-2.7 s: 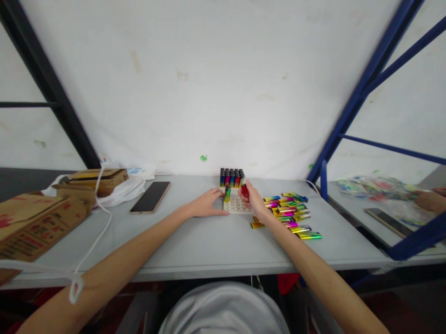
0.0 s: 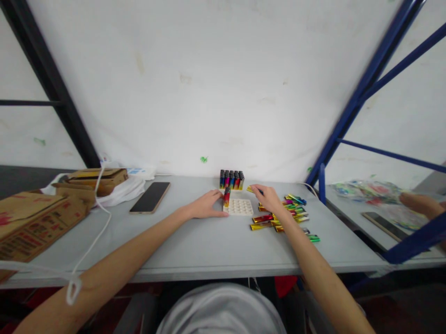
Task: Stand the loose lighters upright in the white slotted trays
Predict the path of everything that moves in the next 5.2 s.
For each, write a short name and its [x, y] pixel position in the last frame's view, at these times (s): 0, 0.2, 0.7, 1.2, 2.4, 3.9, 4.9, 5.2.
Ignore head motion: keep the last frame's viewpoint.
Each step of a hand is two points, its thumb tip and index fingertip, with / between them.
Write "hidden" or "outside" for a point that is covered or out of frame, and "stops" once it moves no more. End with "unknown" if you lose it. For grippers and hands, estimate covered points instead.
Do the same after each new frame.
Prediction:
blue and gold lighter: [255, 190] [252, 192] [250, 192] [250, 195] [231, 201] stops
right hand: [252, 187]/[249, 192] [247, 189]/[247, 188] [244, 185]/[244, 195] [241, 191]/[247, 201] [228, 201]/[234, 206] [247, 191]/[244, 192] [240, 193]/[245, 202] [238, 191]/[243, 201]

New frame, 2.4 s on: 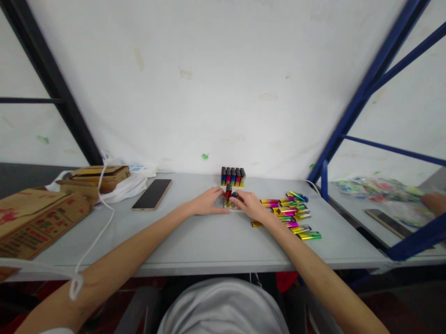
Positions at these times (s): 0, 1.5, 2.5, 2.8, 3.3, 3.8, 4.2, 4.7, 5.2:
red and gold lighter: hidden [251, 189] [248, 192] [247, 191] [245, 196] [244, 192] [238, 202] [231, 201] [226, 201]
right hand: [229, 198]/[235, 203] [248, 187]/[245, 189] [242, 190]/[247, 199] [239, 188]/[245, 197] [235, 195]/[245, 203] [236, 189]/[239, 196] [232, 193]/[238, 203] [229, 200]/[231, 203] [245, 189]/[248, 199]

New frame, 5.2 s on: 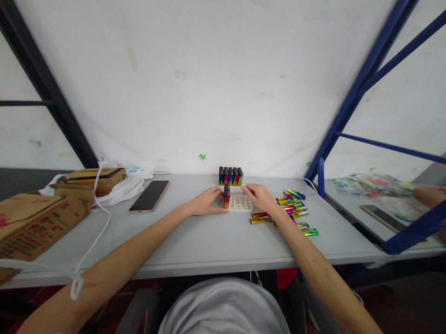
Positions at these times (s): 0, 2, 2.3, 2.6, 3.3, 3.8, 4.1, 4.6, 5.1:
purple and gold lighter: [246, 189] hidden [252, 190] [251, 190] [238, 192] [232, 192] stops
red and gold lighter: [259, 214] [259, 214] [259, 214] [259, 214] [259, 214] [259, 214] [259, 214] [259, 208] [261, 186]

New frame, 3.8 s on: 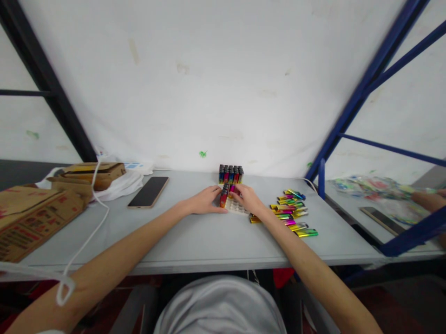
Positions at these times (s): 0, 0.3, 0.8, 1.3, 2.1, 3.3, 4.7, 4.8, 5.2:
red and gold lighter: [258, 214] [258, 214] [260, 207] [262, 185] [262, 188] [234, 192] stops
silver and gold lighter: [256, 220] [256, 220] [256, 220] [256, 220] [256, 220] [256, 220] [253, 203] [249, 200] [251, 191]
right hand: [230, 192]/[233, 195] [247, 193]/[247, 195] [258, 212]/[259, 210] [256, 182]/[259, 186] [251, 183]/[263, 194] [237, 195]/[235, 197] [254, 210]/[253, 206] [250, 203]/[251, 201] [246, 185]/[249, 194]

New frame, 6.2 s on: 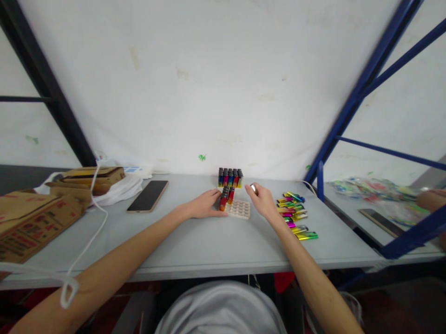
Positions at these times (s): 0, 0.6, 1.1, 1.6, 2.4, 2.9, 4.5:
silver and gold lighter: [253, 188] [252, 193] [245, 192] [235, 199] [230, 199] stops
right hand: [246, 187]/[253, 196] [246, 193]/[253, 201] [240, 190]/[244, 198] [233, 198]/[240, 206] [244, 198]/[246, 202] [290, 194]/[292, 190] [251, 181]/[249, 181]

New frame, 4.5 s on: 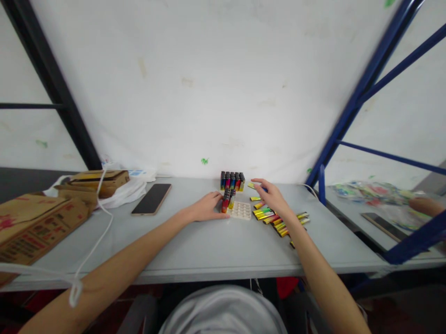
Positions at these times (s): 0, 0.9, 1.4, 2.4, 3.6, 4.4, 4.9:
blue and gold lighter: [258, 187] [255, 194] [254, 198] [236, 203] [229, 202] stops
blue and gold lighter: hidden [271, 202] [271, 202] [271, 202] [271, 202] [277, 195] [271, 186]

